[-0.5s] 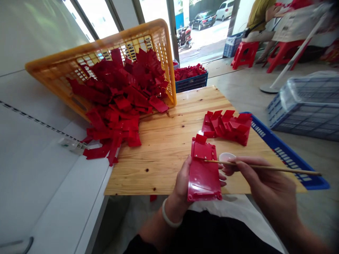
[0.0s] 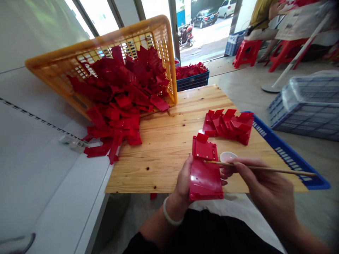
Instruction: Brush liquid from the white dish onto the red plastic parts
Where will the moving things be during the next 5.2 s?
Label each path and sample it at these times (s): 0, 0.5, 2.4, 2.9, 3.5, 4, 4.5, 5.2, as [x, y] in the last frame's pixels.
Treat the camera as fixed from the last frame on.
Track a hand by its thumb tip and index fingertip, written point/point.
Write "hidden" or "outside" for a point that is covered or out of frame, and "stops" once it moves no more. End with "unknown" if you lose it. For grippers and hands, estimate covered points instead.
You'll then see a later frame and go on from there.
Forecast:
thin wooden brush: [260, 169] [266, 170] hidden hidden [259, 156] [268, 154] [258, 164] [253, 166]
red plastic part: [115, 147] [115, 147] [109, 156] [123, 149] [191, 163] [192, 164] [204, 171] [205, 171]
left hand: [191, 154]/[217, 161] [191, 152]/[215, 163] [130, 136]/[121, 130] [123, 136]/[130, 138] [182, 149]/[204, 159] [180, 149]/[206, 160] [188, 151]/[217, 167] [189, 152]/[213, 162]

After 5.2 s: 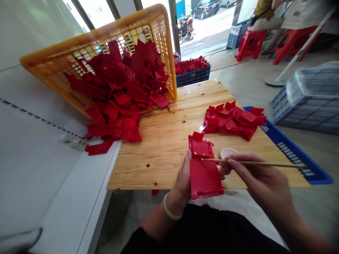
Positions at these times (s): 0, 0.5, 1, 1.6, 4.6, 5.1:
thin wooden brush: [254, 163] [258, 164] [250, 170] [329, 166] hidden hidden
red plastic part: [204, 168] [204, 169] [205, 170] [193, 133] hidden hidden
left hand: [189, 149]/[213, 159] [188, 149]/[217, 164] [191, 149]/[204, 153] [189, 120]/[196, 126] [142, 143]/[142, 142] [153, 144]/[149, 143]
right hand: [230, 160]/[227, 159] [231, 162]/[228, 158] [226, 168]/[221, 163] [288, 156]/[284, 153] unknown

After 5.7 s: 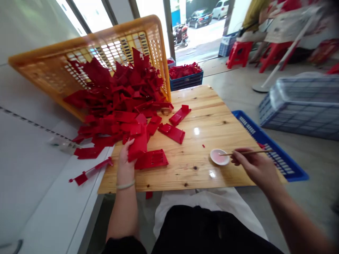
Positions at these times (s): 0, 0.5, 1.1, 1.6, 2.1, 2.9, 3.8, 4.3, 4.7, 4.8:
thin wooden brush: [245, 152] [241, 152] [240, 149] [256, 156] [247, 160] [245, 164] [241, 174] hidden hidden hidden
red plastic part: [138, 140] [174, 150] [181, 152] [195, 162] [196, 165] [197, 165] [198, 164] [213, 136] [223, 124] [223, 124]
left hand: [136, 140]/[136, 135] [166, 140]/[182, 141] [173, 142]/[188, 145] [180, 148]/[208, 159] [183, 150]/[203, 154] [182, 149]/[202, 155] [188, 148]/[194, 146] [207, 126]/[212, 128] [185, 138]/[186, 133] [185, 142]/[185, 141]
right hand: [232, 151]/[233, 153] [231, 152]/[232, 155] [229, 150]/[234, 155] [236, 152]/[233, 152] [221, 155]/[220, 154] [220, 160]/[218, 156] [215, 166]/[209, 160] unknown

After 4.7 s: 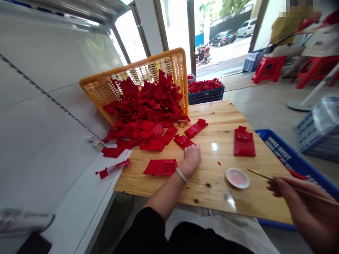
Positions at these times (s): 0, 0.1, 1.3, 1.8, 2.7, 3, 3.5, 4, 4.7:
thin wooden brush: hidden hidden [263, 180] [262, 177] [256, 178] [251, 177] [250, 178] [249, 185] [243, 186]
red plastic part: [184, 143] [187, 145] [198, 165] [200, 167] [201, 172] [202, 173] [203, 174] [205, 176] [207, 175]
left hand: [200, 151]/[200, 146] [199, 155]/[200, 154] [202, 167]/[198, 160] [197, 162]/[203, 157] [193, 163]/[219, 174] [195, 161]/[223, 175] [195, 161]/[223, 174] [192, 163]/[216, 172] [197, 161]/[202, 157]

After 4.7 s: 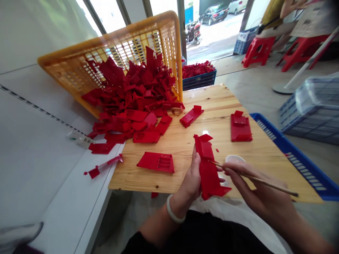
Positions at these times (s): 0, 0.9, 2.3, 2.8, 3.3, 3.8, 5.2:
thin wooden brush: [254, 179] [290, 172] [266, 164] [291, 163] [262, 168] [259, 180] [255, 168]
red plastic part: [209, 167] [223, 124] stops
red plastic part: [191, 116] [194, 114] [193, 157] [203, 167] [203, 171] [206, 170] [203, 169]
left hand: [198, 153]/[201, 147] [199, 114]/[194, 112] [190, 149]/[197, 149] [184, 149]/[209, 155] [191, 152]/[209, 161] [197, 155]/[214, 168] [189, 149]/[214, 159]
right hand: [231, 174]/[224, 166] [272, 170]/[265, 168] [252, 164]/[252, 165] [263, 158]/[260, 159] [238, 166]/[231, 165] [231, 177]/[224, 175] [233, 166]/[229, 166]

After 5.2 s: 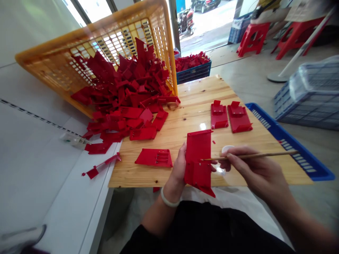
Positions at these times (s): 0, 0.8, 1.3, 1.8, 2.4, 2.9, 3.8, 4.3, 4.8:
thin wooden brush: [249, 156] [307, 155] [299, 154] [271, 151] [258, 150] [257, 150] [263, 158] stops
red plastic part: [199, 161] [223, 109] [226, 111] stops
red plastic part: [154, 157] [154, 157] [154, 157] [159, 153] [166, 135] [166, 137] [204, 162] stops
left hand: [185, 142]/[210, 150] [220, 98]/[224, 103] [168, 148]/[172, 134] [160, 158]/[156, 153] [170, 144]/[164, 134] [169, 135]/[170, 135] [188, 151]/[217, 158] [191, 150]/[220, 156] [189, 150]/[219, 160]
right hand: [228, 155]/[224, 155] [276, 149]/[269, 150] [276, 149]/[273, 149] [251, 149]/[251, 150] [245, 149]/[246, 151] [247, 150]/[249, 151] [233, 154]/[236, 151] stops

